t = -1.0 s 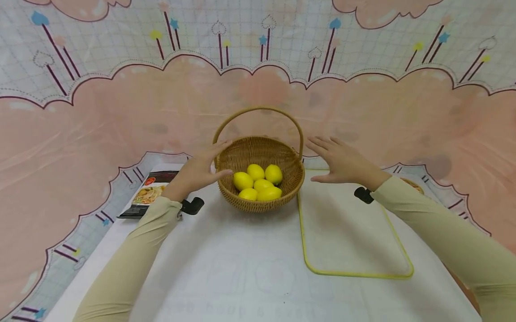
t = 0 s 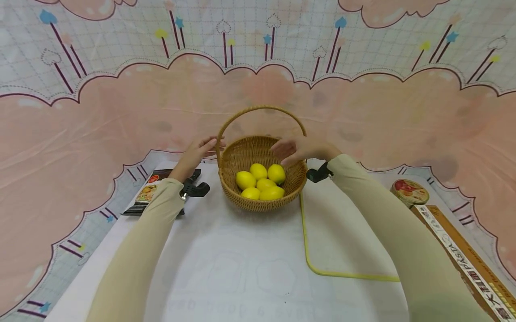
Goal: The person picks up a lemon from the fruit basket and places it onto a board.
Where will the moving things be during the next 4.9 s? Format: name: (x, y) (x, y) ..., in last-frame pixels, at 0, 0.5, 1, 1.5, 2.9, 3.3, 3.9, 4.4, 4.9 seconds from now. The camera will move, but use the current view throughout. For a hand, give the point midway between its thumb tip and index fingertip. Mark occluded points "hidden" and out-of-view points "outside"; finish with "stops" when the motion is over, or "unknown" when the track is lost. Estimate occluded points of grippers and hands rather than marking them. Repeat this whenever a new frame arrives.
left hand: (215, 139) (218, 144) (218, 145) (217, 147) stops
right hand: (270, 158) (248, 165) (238, 167) (236, 174) (239, 182) stops

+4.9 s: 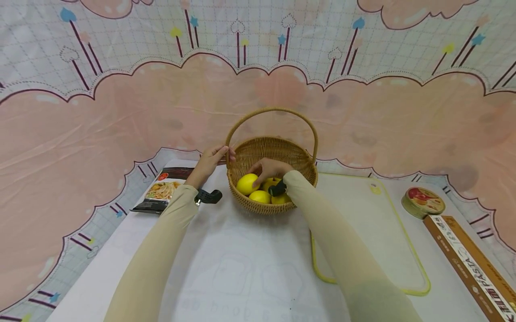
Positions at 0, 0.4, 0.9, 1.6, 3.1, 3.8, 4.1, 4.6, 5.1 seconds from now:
yellow lemon: (248, 184) (247, 182) (249, 180) (254, 174) (308, 172) (337, 184) (340, 186) (341, 183) (330, 184)
right hand: (244, 181) (243, 180) (245, 177) (251, 171) (307, 171) (335, 183) (338, 184) (339, 182) (327, 182)

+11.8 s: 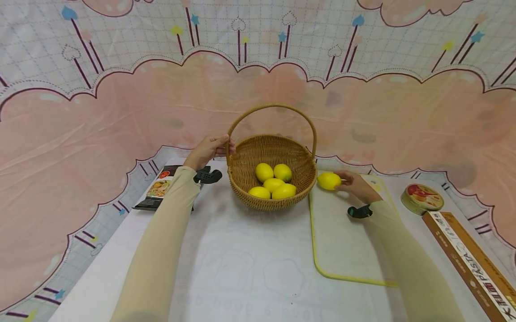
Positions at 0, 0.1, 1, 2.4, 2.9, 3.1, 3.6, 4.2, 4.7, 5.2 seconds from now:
yellow lemon: (284, 191) (284, 191) (284, 191) (284, 191) (284, 191) (284, 191) (283, 192) (280, 192) (273, 192) (270, 191)
right hand: (327, 180) (328, 180) (337, 156) (270, 175) (272, 183) (273, 184) (274, 187) (276, 189) (267, 188) (263, 190)

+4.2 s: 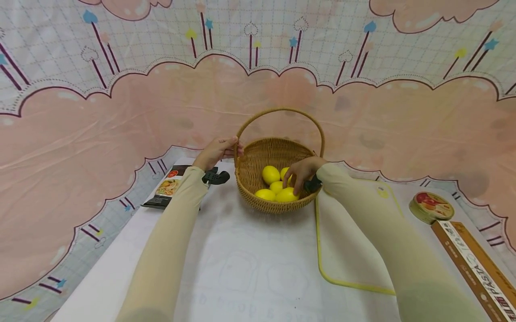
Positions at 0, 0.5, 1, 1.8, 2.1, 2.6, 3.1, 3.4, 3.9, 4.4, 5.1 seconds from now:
yellow lemon: (287, 195) (279, 195) (277, 194) (276, 194) (276, 194) (276, 194) (276, 194) (275, 194) (276, 186) (282, 175) (303, 168)
right hand: (283, 192) (275, 191) (270, 192) (269, 194) (268, 195) (269, 195) (268, 196) (268, 195) (269, 184) (276, 173) (298, 167)

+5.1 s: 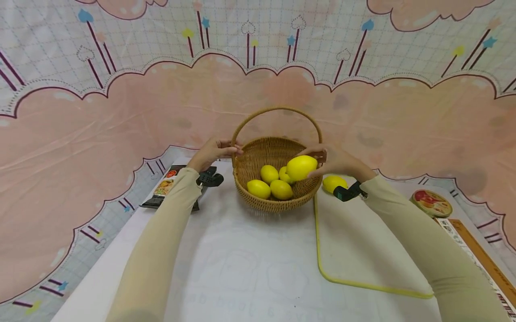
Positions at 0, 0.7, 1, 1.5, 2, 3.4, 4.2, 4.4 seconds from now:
yellow lemon: (302, 167) (336, 167) (352, 169) (367, 173) (370, 180) (365, 190) stops
right hand: (296, 166) (333, 166) (347, 169) (363, 173) (366, 179) (362, 187) stops

